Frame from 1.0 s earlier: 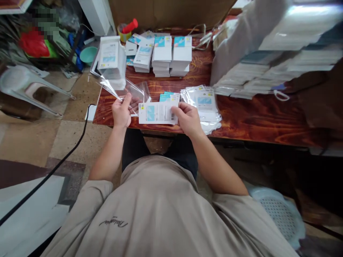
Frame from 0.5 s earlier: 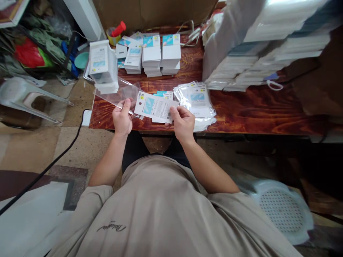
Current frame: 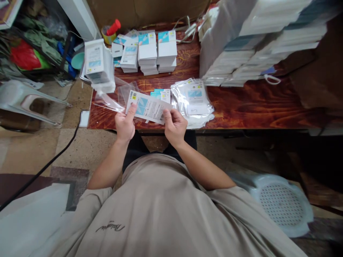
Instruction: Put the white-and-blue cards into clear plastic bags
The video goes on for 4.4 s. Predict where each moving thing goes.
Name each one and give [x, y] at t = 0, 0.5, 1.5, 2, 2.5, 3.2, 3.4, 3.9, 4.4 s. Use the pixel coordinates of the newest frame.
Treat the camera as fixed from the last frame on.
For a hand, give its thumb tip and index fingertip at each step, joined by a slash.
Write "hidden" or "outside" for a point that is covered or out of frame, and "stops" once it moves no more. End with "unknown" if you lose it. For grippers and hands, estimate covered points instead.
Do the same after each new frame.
white-and-blue card: [150, 109] [138, 103] [199, 98] stops
clear plastic bag: [114, 96] [137, 102] [199, 98] stops
white-and-blue card: hidden hidden [162, 102] [161, 102] [178, 94] [145, 84] [146, 109] [153, 105] [139, 102]
clear plastic bag: hidden hidden [129, 95] [133, 97] [129, 84] [105, 95] [105, 94] [108, 89] [138, 101]
left hand: [133, 102]/[133, 104] [150, 111]/[150, 110] [132, 106]/[126, 104] [129, 103]/[126, 100] [128, 88]/[126, 92] [110, 92]/[113, 95] [113, 91]/[116, 94] [125, 95]/[126, 98] [146, 107]/[145, 105]
right hand: [167, 110]/[163, 116] [151, 117]/[161, 116] [159, 122]/[159, 118] [163, 115]/[161, 116] [185, 100]/[181, 101] [153, 88]/[153, 90] [158, 102]/[162, 107] [167, 105]/[163, 110] [153, 118]/[159, 111]

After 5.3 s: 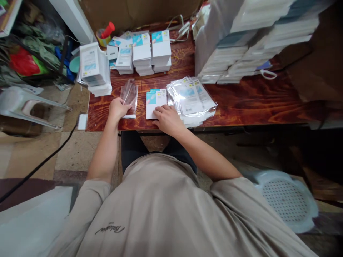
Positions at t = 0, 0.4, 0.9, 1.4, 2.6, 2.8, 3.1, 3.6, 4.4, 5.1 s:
white-and-blue card: [159, 101] [159, 102] [162, 98] [155, 105] [193, 95] [193, 95] [193, 95] [193, 95] [193, 95] hidden
clear plastic bag: [129, 96] [125, 98] [120, 97] [120, 94] [193, 95] [193, 95] [193, 95] [193, 95] [193, 95] hidden
white-and-blue card: hidden hidden hidden hidden [159, 100] [159, 100] [168, 99] [155, 112] [138, 107] [190, 97]
clear plastic bag: hidden hidden hidden hidden [133, 100] [136, 104] [132, 92] [123, 90] [137, 107] [190, 96]
left hand: [131, 106]/[125, 106] [127, 97]/[128, 101] [123, 94]/[125, 99] [133, 98]/[134, 100] [131, 109]/[124, 106] [132, 108]/[130, 108] [134, 102]/[129, 105] [134, 102]/[133, 107] [145, 118]/[145, 116] [176, 121]/[171, 113]
right hand: [154, 120]/[154, 116] [159, 120]/[157, 121] [171, 106]/[168, 107] [168, 109]/[170, 113] [156, 123]/[155, 116] [156, 120]/[155, 120] [171, 104]/[169, 107] [165, 111]/[166, 116] [149, 124]/[157, 120] [195, 94]/[208, 87]

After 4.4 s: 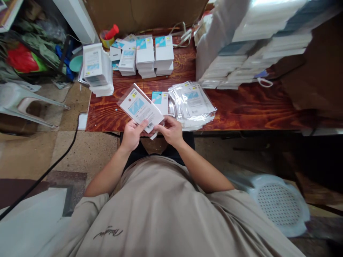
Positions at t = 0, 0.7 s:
white-and-blue card: [141, 109] [192, 101]
clear plastic bag: [141, 109] [192, 101]
left hand: [149, 120]/[148, 118] [178, 124]/[173, 116]
right hand: [152, 126]/[159, 122] [197, 99]/[209, 92]

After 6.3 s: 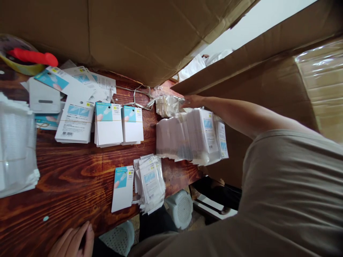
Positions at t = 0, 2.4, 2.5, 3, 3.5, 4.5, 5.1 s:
stack of clear plastic bags: hidden [126, 132] outside outside outside stops
white-and-blue card: [123, 188] [123, 188] [123, 188] [123, 188] [123, 188] [124, 190] [144, 210]
clear plastic bag: hidden hidden hidden hidden [77, 245] [57, 253] [66, 252]
right hand: [181, 107]/[183, 102] [154, 134]/[149, 137] [125, 172]/[113, 165] [102, 218]/[102, 210] [88, 235]/[92, 209] [125, 219]/[121, 209] [161, 232]/[154, 219]

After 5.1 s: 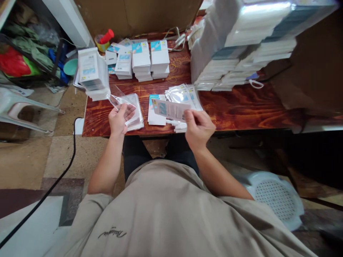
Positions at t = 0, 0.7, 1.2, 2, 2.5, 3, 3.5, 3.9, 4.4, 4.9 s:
white-and-blue card: [171, 110] [155, 118] [150, 112] [188, 102] [188, 102] [188, 102] [188, 102] [188, 102] [188, 102] hidden
clear plastic bag: [119, 102] [124, 101] [150, 112] [188, 102] [188, 102] [188, 102] [188, 102] [188, 102] [188, 102] hidden
white-and-blue card: hidden hidden hidden [159, 106] [158, 106] [158, 108] [156, 125] [160, 118] [149, 112] [191, 97]
clear plastic bag: hidden hidden hidden [130, 110] [129, 102] [120, 95] [121, 97] [123, 100] [148, 111] [191, 97]
left hand: [127, 102]/[126, 105] [140, 108]/[137, 110] [161, 123]/[161, 122] [122, 111]/[121, 115] [131, 108]/[130, 110] [126, 100]/[122, 104] [128, 98]/[128, 104] [136, 105]/[134, 108] [157, 118]/[154, 115] [133, 114]/[123, 111]
right hand: [185, 111]/[181, 113] [169, 119]/[170, 126] [162, 124]/[167, 115] [156, 124]/[157, 124] [160, 119]/[159, 122] [160, 123]/[162, 128] [173, 121]/[174, 125] [175, 117]/[177, 124] [161, 126]/[169, 126] [202, 103]/[208, 100]

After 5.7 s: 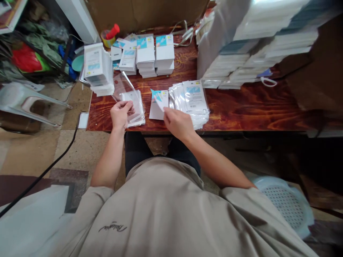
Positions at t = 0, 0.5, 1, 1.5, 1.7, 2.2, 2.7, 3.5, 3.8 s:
white-and-blue card: [161, 101] [160, 120] [154, 111] [152, 106] [189, 89] [196, 96] stops
clear plastic bag: [124, 91] [128, 90] [128, 92] [153, 106] [189, 89] [196, 96] stops
white-and-blue card: hidden hidden hidden hidden [160, 103] [160, 103] [158, 106] [158, 116] [159, 116]
clear plastic bag: hidden hidden hidden hidden hidden [130, 104] [124, 100] [123, 93] [125, 95]
left hand: [132, 100]/[128, 103] [140, 95]/[134, 104] [152, 106]/[147, 103] [167, 123]/[165, 123] [147, 109]/[141, 109] [129, 110]/[124, 111] [120, 102]/[123, 104] [134, 96]/[135, 104] [134, 99]/[135, 105]
right hand: [166, 114]/[163, 114] [175, 119]/[176, 126] [170, 117]/[170, 124] [166, 118]/[169, 122] [196, 104]/[198, 114] [158, 118]/[160, 114] [159, 121]/[158, 121] [172, 113]/[170, 122] [175, 114]/[170, 116]

